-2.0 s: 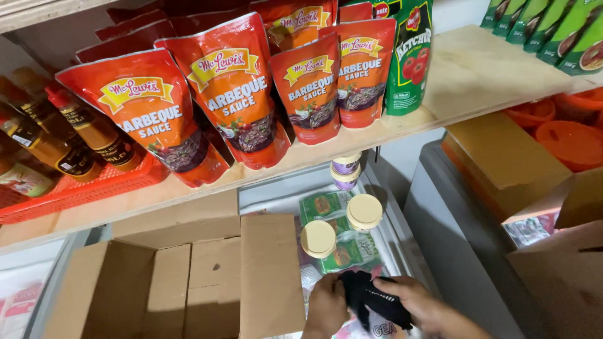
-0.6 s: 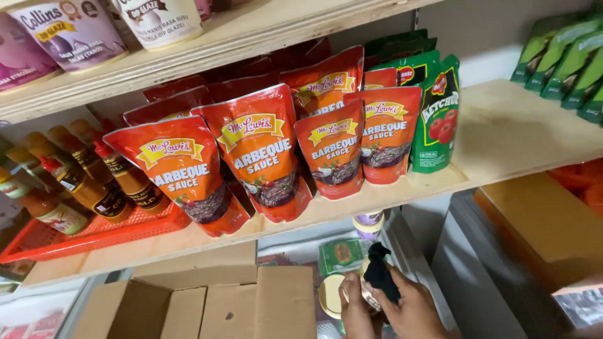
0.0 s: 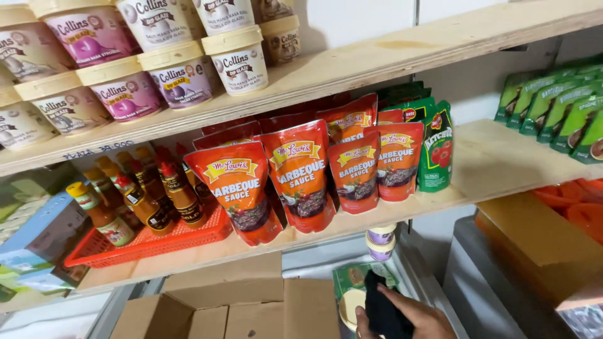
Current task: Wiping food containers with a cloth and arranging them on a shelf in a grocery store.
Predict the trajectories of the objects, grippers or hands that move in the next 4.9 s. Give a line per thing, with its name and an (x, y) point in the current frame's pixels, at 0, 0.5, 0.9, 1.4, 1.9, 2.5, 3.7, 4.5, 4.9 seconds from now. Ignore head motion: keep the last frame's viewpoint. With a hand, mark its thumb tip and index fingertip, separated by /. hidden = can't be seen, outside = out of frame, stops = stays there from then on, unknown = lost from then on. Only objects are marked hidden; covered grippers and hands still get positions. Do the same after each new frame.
black cloth: (384, 309) outside (420, 329) (450, 307) (472, 146) (332, 33) (424, 232) (402, 248) (394, 253)
cream Collins glaze tub: (398, 321) outside outside (360, 300) (392, 174) (302, 59) (297, 51) hidden hidden
purple Collins glaze tub: (381, 234) (381, 234) (381, 234) (381, 234) (381, 234) (381, 234) (381, 234) (379, 231) (386, 271)
right hand: (373, 306)/(392, 281) outside/(366, 334) (410, 332)/outside (446, 310)/(442, 297) (370, 198)/(393, 137) (295, 61)/(312, 31) (406, 229)/(398, 217) (368, 224)/(372, 202) (398, 282)/(385, 252)

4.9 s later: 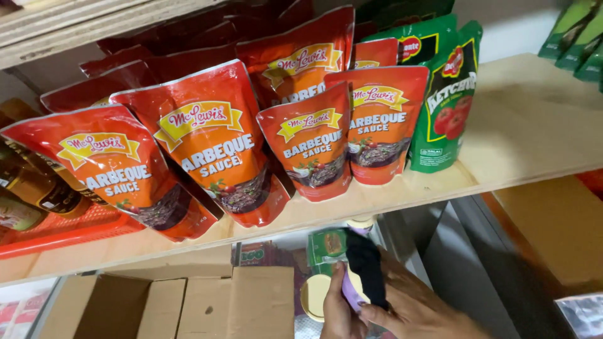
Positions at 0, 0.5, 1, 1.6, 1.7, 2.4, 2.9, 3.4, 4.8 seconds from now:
black cloth: (366, 266) (358, 266) (351, 325) outside (366, 324) outside outside outside outside
purple Collins glaze tub: (352, 288) (374, 316) outside outside outside outside outside outside hidden
left hand: (336, 263)/(359, 254) (355, 286)/(378, 286) (318, 304)/(350, 300) outside/(350, 338) outside outside outside outside/(350, 318) unknown
right hand: (364, 313)/(354, 262) (368, 283)/(360, 280) outside/(343, 313) outside/(348, 333) (359, 337)/outside outside outside outside outside

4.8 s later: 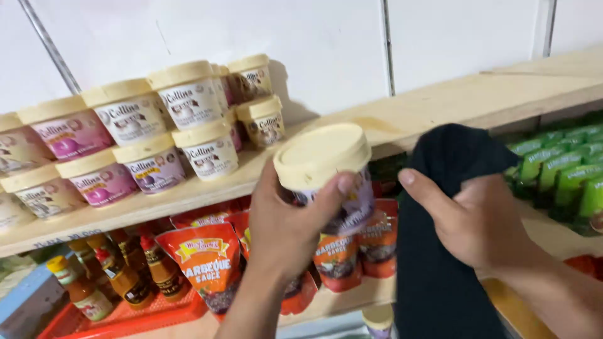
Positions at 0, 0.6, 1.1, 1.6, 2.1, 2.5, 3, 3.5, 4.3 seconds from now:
black cloth: (448, 217) (349, 179) (345, 178) (346, 180) (354, 178) (362, 245) outside outside outside
purple Collins glaze tub: (327, 179) (272, 67) (269, 88) (266, 105) (253, 99) (240, 93) stops
left hand: (351, 178)/(325, 145) (284, 69)/(247, 57) (254, 73)/(243, 62) (256, 73)/(256, 77) (262, 81)/(254, 58) (338, 273)/(338, 276) outside outside outside
right hand: (409, 174)/(431, 188) (318, 147)/(323, 149) (311, 148)/(320, 153) (312, 148)/(316, 149) (306, 142)/(313, 145) (338, 239)/(337, 245) outside outside outside

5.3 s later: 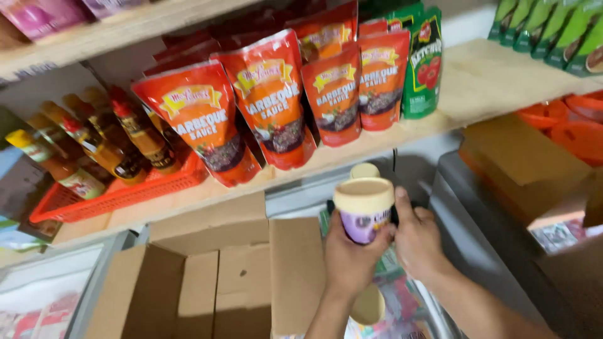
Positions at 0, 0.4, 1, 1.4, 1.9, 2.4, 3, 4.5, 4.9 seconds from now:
black cloth: (394, 215) (391, 172) outside (336, 6) (361, 4) (370, 155) (373, 216) (354, 207) (355, 214)
purple Collins glaze tub: (364, 210) (306, 95) outside outside outside outside hidden hidden hidden
left hand: (390, 230)/(363, 203) (351, 112)/(309, 88) outside outside (311, 27)/(273, 1) unknown
right hand: (410, 195)/(382, 207) (387, 101)/(368, 73) outside outside outside unknown

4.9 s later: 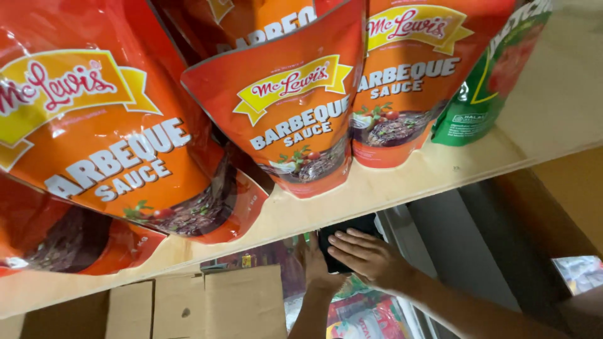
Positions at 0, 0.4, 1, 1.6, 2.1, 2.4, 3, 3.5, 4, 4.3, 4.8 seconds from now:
black cloth: (347, 241) (347, 237) (377, 245) (336, 228) (352, 227) (364, 258) (371, 298) outside hidden outside outside
left hand: (351, 258)/(324, 223) (359, 254)/(321, 223) (347, 266)/(343, 231) (334, 255)/(323, 228) (330, 259)/(326, 243) (341, 246)/(362, 245) (328, 285)/(394, 293) outside outside outside outside
right hand: (348, 260)/(332, 238) (345, 260)/(339, 223) (380, 200)/(362, 202) (347, 260)/(339, 233) (364, 252)/(352, 217) (379, 259)/(373, 236) (376, 268)/(372, 269) outside unknown

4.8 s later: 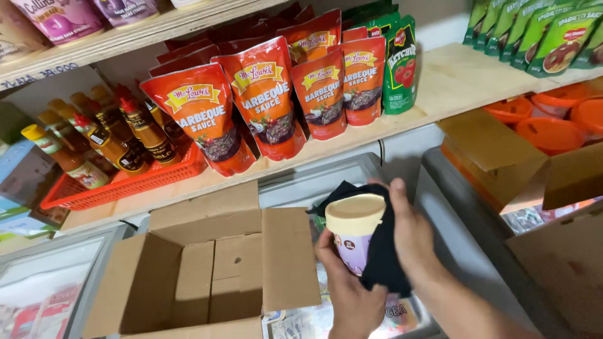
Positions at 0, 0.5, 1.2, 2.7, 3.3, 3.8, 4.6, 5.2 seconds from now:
black cloth: (382, 240) (408, 234) (504, 127) outside outside outside outside (386, 130)
purple Collins glaze tub: (356, 234) (370, 224) (312, 67) outside outside outside outside outside
left hand: (388, 268)/(332, 224) (388, 260)/(340, 210) (353, 80)/(263, 59) outside outside outside outside (348, 122)/(344, 115)
right hand: (391, 187)/(368, 199) (416, 173)/(383, 186) outside/(477, 14) outside outside outside outside (390, 81)/(377, 89)

